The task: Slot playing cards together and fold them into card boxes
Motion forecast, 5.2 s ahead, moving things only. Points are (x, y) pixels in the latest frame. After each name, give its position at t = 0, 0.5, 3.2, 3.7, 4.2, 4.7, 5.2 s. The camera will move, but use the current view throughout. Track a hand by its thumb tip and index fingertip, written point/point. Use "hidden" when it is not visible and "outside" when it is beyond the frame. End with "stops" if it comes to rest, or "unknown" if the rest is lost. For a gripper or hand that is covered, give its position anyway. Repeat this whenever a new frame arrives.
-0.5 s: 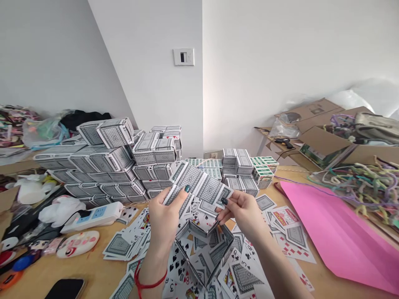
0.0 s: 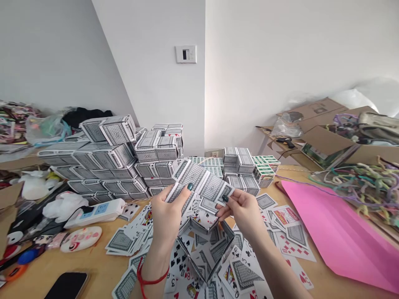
interlocked playing card panel: (192, 183) (187, 184) (154, 218) (158, 219) (178, 202) (206, 222) (209, 216)
grey-backed playing card: (218, 190) (218, 189) (189, 216) (192, 217) (205, 199) (210, 200) (209, 193)
left hand: (192, 188)/(189, 190) (172, 183)/(181, 179) unknown
right hand: (221, 196)/(221, 201) (225, 194)/(227, 202) (194, 226)/(201, 240) (196, 227)/(207, 243) (213, 202)/(209, 207) (220, 192)/(215, 198) (227, 191)/(222, 185)

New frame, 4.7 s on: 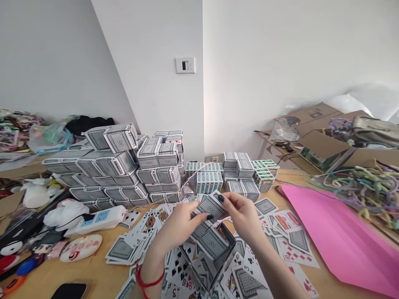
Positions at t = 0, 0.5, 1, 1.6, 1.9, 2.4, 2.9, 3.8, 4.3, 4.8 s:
interlocked playing card panel: (208, 228) (210, 222) (210, 230) (208, 238) (213, 234) (199, 217) (198, 215) (188, 211) (196, 215) (200, 218)
grey-backed playing card: (211, 206) (210, 198) (211, 207) (212, 213) (215, 210) (195, 192) (194, 189) hidden hidden hidden
grey-backed playing card: hidden hidden hidden hidden hidden (215, 205) (216, 204) (220, 198) (217, 201) (216, 204)
left hand: (207, 213)/(207, 217) (205, 206)/(197, 216) (209, 215)/(202, 222) (209, 220)/(198, 229) (211, 215)/(199, 225) (188, 197)/(190, 203) (188, 193)/(191, 196) (186, 190)/(189, 185) (183, 190)/(183, 182) (186, 191)/(185, 183)
right hand: (220, 197)/(216, 204) (227, 196)/(223, 190) (219, 204)/(215, 197) (219, 207)/(219, 209) (224, 206)/(222, 209) (220, 212)/(218, 208) (223, 215)/(223, 214) (232, 195)/(224, 195) (227, 200)/(217, 193) (225, 201)/(214, 199)

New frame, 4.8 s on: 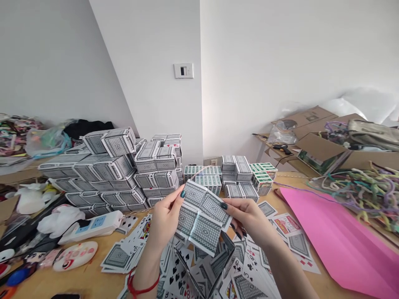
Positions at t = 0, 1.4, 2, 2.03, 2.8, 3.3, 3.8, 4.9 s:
interlocked playing card panel: (198, 223) (209, 229) (209, 224) (209, 223) (204, 215) (203, 218) (202, 222) (202, 223)
grey-backed playing card: (214, 208) (211, 203) (210, 200) (209, 200) (206, 204) stops
left hand: (184, 195)/(183, 187) (196, 201)/(197, 189) (195, 201)/(196, 191) (194, 201)/(196, 192) (188, 199)/(186, 200) (190, 200)/(189, 198) (191, 199)/(192, 194) (194, 201)/(194, 193)
right hand: (223, 205)/(212, 203) (221, 200)/(222, 211) (222, 201)/(228, 216) (222, 201)/(227, 216) (225, 206)/(218, 211) (221, 209)/(219, 225) (220, 209)/(211, 212) (220, 207)/(216, 220)

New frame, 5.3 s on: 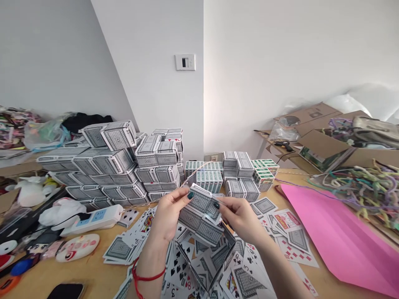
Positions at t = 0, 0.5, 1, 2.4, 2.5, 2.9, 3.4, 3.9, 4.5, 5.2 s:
interlocked playing card panel: (201, 218) (202, 219) (203, 220) (210, 218) (211, 220) (215, 229) (213, 230) (209, 214) (217, 223) (208, 214)
grey-backed playing card: (204, 202) (205, 200) (207, 202) (211, 202) (210, 203) (211, 205) (209, 207) (207, 196) (214, 202) (196, 193)
left hand: (193, 196)/(192, 190) (191, 194)/(189, 187) (194, 195)/(193, 187) (198, 200)/(200, 192) (197, 197)/(197, 192) (204, 197)/(206, 206) (206, 201)/(198, 215) (199, 199)/(198, 207) (209, 203)/(209, 200) (193, 192)/(192, 193)
right hand: (217, 205)/(217, 220) (217, 202)/(225, 217) (217, 203)/(226, 217) (224, 204)/(223, 211) (224, 202)/(219, 206) (222, 203)/(222, 213) (221, 204)/(215, 211) (223, 203)/(218, 193) (220, 207)/(217, 218) (228, 198)/(225, 194)

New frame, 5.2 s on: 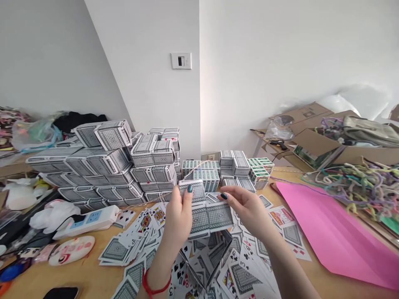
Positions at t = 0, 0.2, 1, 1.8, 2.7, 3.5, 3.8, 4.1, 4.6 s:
interlocked playing card panel: (204, 213) (199, 210) (199, 190) (179, 189) (192, 196) (192, 200) (191, 193) (193, 194) (198, 197)
grey-backed spades playing card: hidden hidden hidden (211, 203) hidden (213, 207) (214, 208) (219, 208) (215, 213)
left hand: (189, 191)/(189, 192) (182, 188)/(181, 188) (178, 186)/(189, 183) (176, 187)/(173, 185) (188, 195)/(191, 190) (192, 204)/(192, 199) (195, 200)/(191, 201) (194, 200)/(192, 199) (195, 214)/(202, 201)
right hand: (225, 196)/(221, 193) (217, 202)/(217, 209) (218, 206)/(206, 195) (215, 215)/(216, 202) unknown

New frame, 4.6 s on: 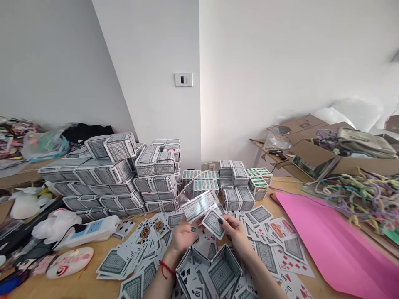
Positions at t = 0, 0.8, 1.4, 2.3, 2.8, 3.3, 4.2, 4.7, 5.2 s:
interlocked playing card panel: (198, 207) (194, 222) (188, 213) (193, 214) (192, 215) (192, 215) (197, 219) stops
grey-backed spades playing card: (214, 223) (221, 217) (221, 212) (221, 213) (220, 215) (219, 215) (221, 219) stops
left hand: (195, 224)/(201, 211) (196, 223)/(197, 213) (188, 214)/(187, 205) (192, 215)/(189, 203) (192, 215)/(188, 202) (191, 215)/(188, 203) (197, 219)/(196, 212) stops
right hand: (222, 221)/(218, 224) (229, 216)/(226, 220) (227, 219)/(227, 207) (224, 217)/(227, 224) (223, 219)/(229, 225) (224, 220)/(230, 225) (222, 221)/(226, 226) (220, 224)/(225, 228) (219, 222)/(223, 231)

